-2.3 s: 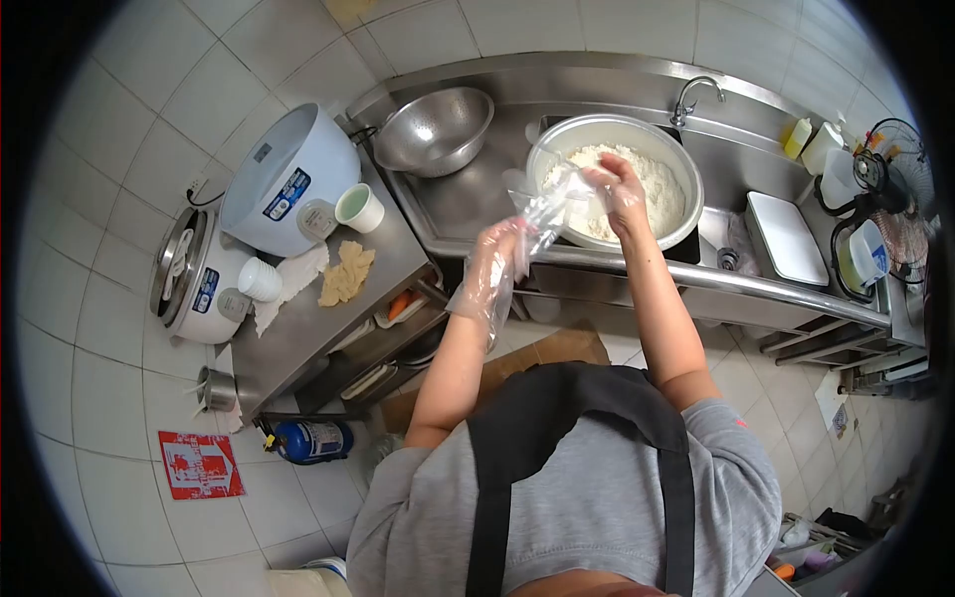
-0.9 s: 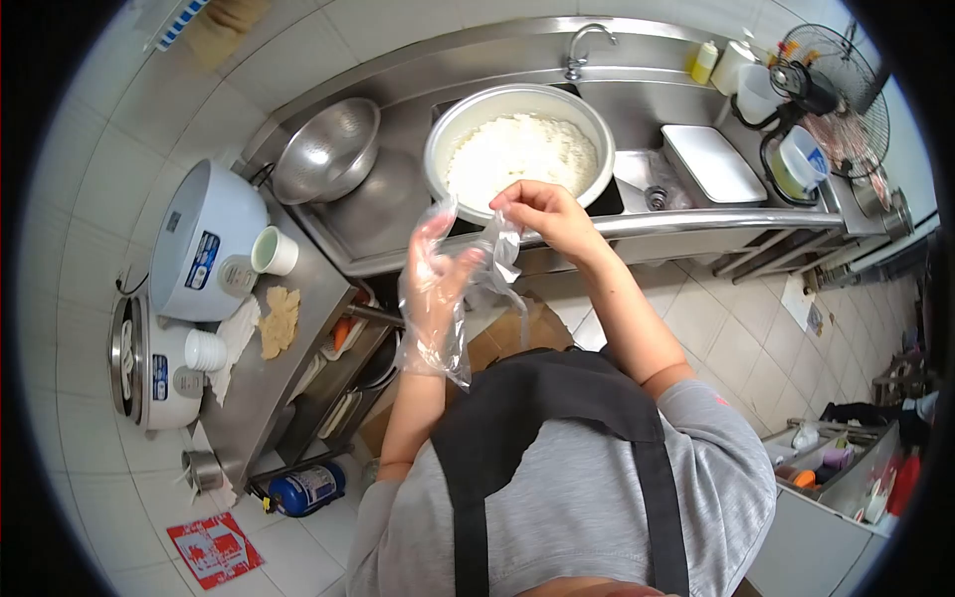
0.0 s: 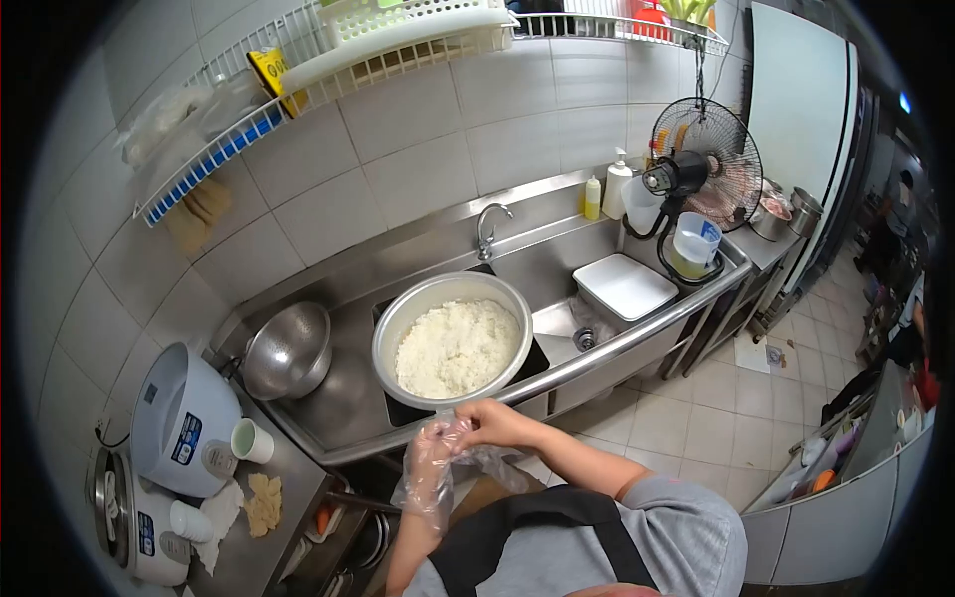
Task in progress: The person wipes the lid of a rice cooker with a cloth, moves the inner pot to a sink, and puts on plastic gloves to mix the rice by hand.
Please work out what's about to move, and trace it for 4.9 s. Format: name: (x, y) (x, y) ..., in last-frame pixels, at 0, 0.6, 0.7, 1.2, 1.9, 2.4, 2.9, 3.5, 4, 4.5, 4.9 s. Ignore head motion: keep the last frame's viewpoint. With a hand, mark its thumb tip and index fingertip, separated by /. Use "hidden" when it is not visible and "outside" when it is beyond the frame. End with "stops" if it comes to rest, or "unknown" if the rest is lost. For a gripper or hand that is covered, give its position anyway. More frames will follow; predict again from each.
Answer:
left hand: (461, 427)/(458, 434) (497, 367)/(497, 350) (515, 361)/(514, 347) (572, 400)/(574, 396) (577, 357)/(568, 348) (552, 368)/(542, 370) (498, 345)/(493, 349) (478, 354)/(475, 357) (390, 286)/(368, 286) (414, 342)/(409, 362) (398, 321)/(407, 331)
right hand: (458, 437)/(476, 428) (531, 391)/(528, 381) (526, 377)/(518, 369) (580, 307)/(543, 295) (500, 343)/(504, 319) (549, 281)/(510, 282) (511, 268)/(470, 260) (473, 261)/(469, 251) (397, 340)/(403, 355) (475, 310)/(490, 306) (471, 288)/(466, 296)

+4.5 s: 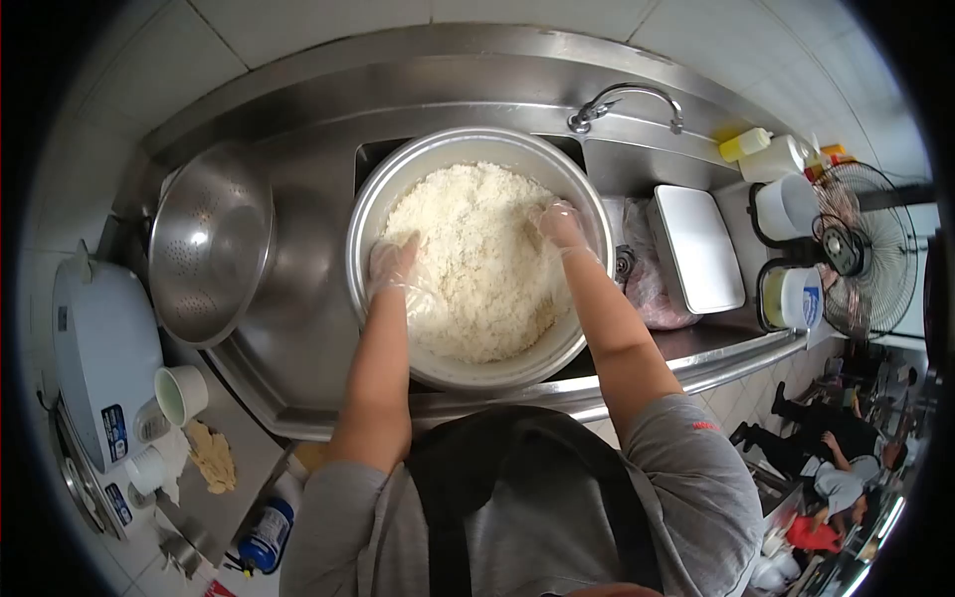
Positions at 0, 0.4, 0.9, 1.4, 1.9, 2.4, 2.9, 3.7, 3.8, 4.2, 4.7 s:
cooked white rice: (476, 263) (474, 250) (466, 240) (470, 270) (471, 274) (462, 270) (465, 267) (463, 266) (466, 264) (462, 271) (454, 273)
left hand: (417, 234)/(400, 254) (399, 194)/(407, 199) (453, 175)/(438, 172) (459, 244)/(455, 226) (463, 298)/(467, 279) (461, 274)/(453, 262) (483, 328)/(478, 278) (453, 306)/(432, 291) (455, 299)/(440, 278) (463, 277)/(450, 255) (436, 250)/(430, 231)
right hand: (529, 206)/(549, 201) (535, 163)/(517, 162) (480, 189)/(473, 174) (474, 276)/(490, 240) (457, 333)/(451, 275) (462, 256)/(455, 236) (475, 321)/(469, 276) (468, 294)/(438, 236) (464, 286)/(437, 254) (474, 246)/(461, 222) (451, 243)/(444, 213)

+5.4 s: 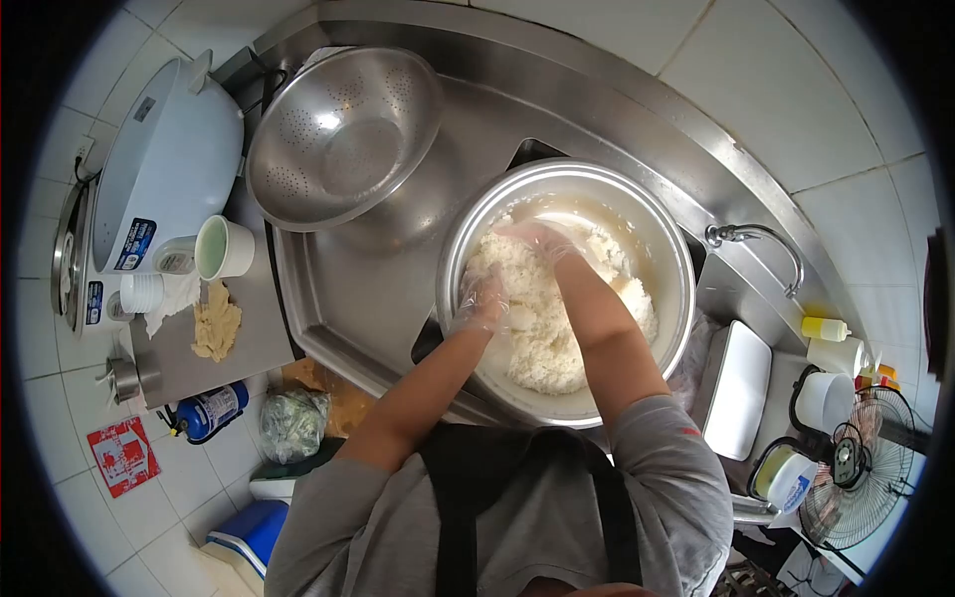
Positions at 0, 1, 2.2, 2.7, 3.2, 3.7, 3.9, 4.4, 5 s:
cooked white rice: (552, 303) (556, 316) (567, 317) (563, 312) (563, 318) (564, 312) (563, 320) (564, 311) (557, 315)
left hand: (504, 263)/(486, 267) (551, 344)/(512, 294) (543, 308)/(555, 253) (573, 303)/(571, 280) (573, 254)/(572, 237) (549, 304)/(537, 279) (569, 301)/(558, 282) (533, 316)/(518, 298) (515, 305)/(496, 295)
right hand: (498, 230)/(499, 233) (584, 263)/(597, 244) (566, 383)/(577, 338) (560, 303)/(556, 296) (572, 284)/(601, 259) (548, 308)/(561, 280) (566, 290)/(581, 260) (556, 300)/(557, 293) (579, 258)/(594, 270)

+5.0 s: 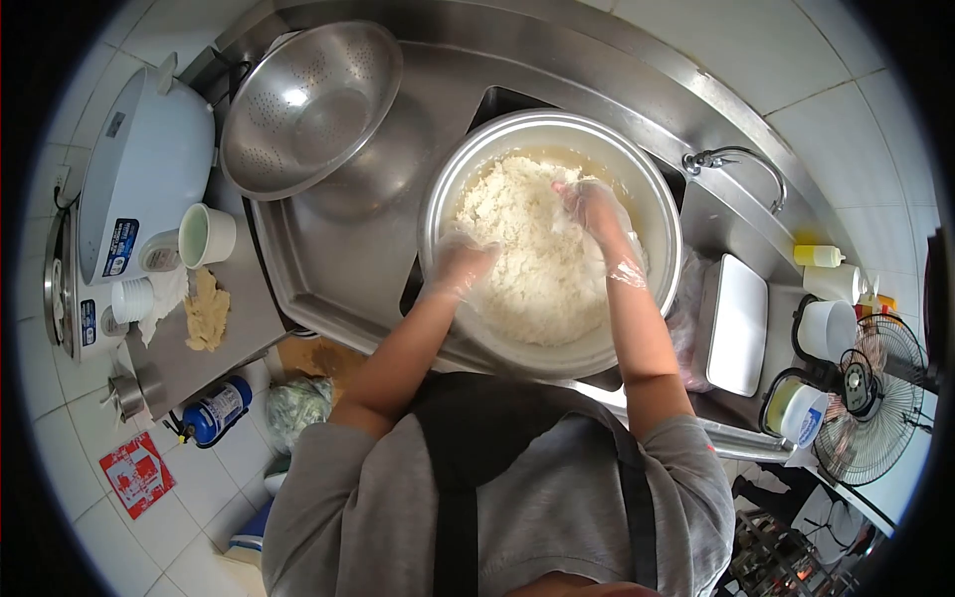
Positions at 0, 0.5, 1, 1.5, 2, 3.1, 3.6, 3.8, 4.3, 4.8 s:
cooked white rice: (540, 251) (536, 242) (536, 247) (541, 250) (542, 251) (542, 249) (525, 249) stops
left hand: (497, 245)/(478, 240) (485, 184)/(481, 200) (508, 179)/(515, 179) (510, 174)/(519, 183) (559, 197)/(551, 194) (574, 254)/(536, 187) (569, 277)/(554, 216) (571, 256)/(558, 233) (532, 277)/(507, 209) (556, 225)/(551, 197)
right hand: (555, 190)/(572, 203) (529, 156)/(525, 156) (507, 183)/(519, 166) (532, 218)/(541, 186) (558, 174)/(562, 163) (584, 213)/(565, 184) (547, 232)/(564, 224) (557, 216)/(586, 205) (533, 268)/(547, 225) (560, 222)/(575, 205)

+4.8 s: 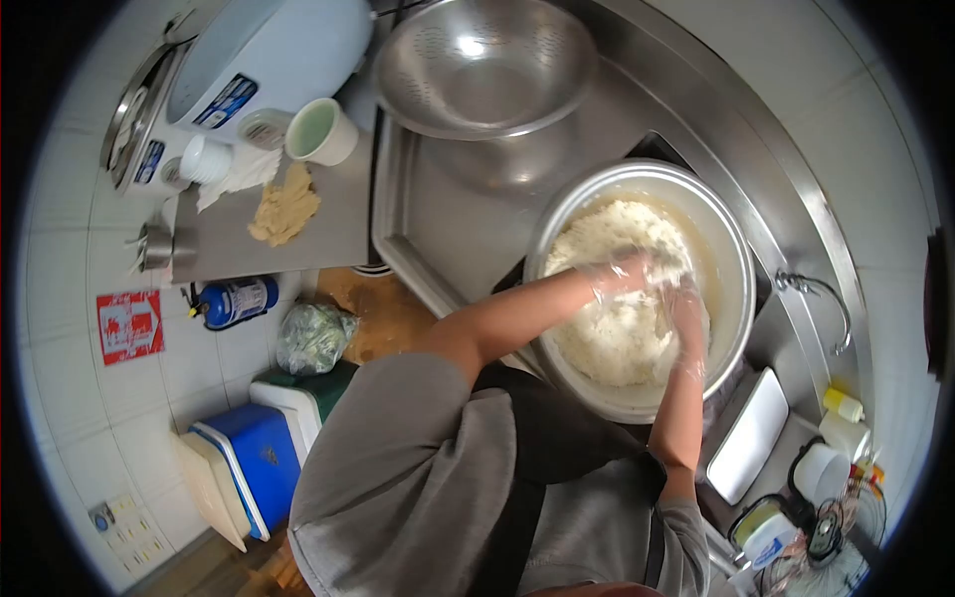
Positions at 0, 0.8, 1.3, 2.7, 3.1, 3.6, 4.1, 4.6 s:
cooked white rice: (622, 294) (635, 291) (643, 288) (632, 328) (628, 328) (641, 296) stops
left hand: (670, 286)/(672, 258) (650, 309)/(637, 233) (667, 270)/(679, 236) (655, 277)/(661, 279) (650, 272)/(647, 261) (590, 290)/(596, 235) (614, 285)/(589, 228) (644, 247)/(621, 244)
right hand: (664, 281)/(679, 271) (668, 243)/(669, 241) (664, 274)/(686, 256) (653, 288)/(664, 274) (675, 292)/(696, 274) (588, 335)/(609, 282) (686, 225)/(707, 210) (676, 283)/(676, 277)

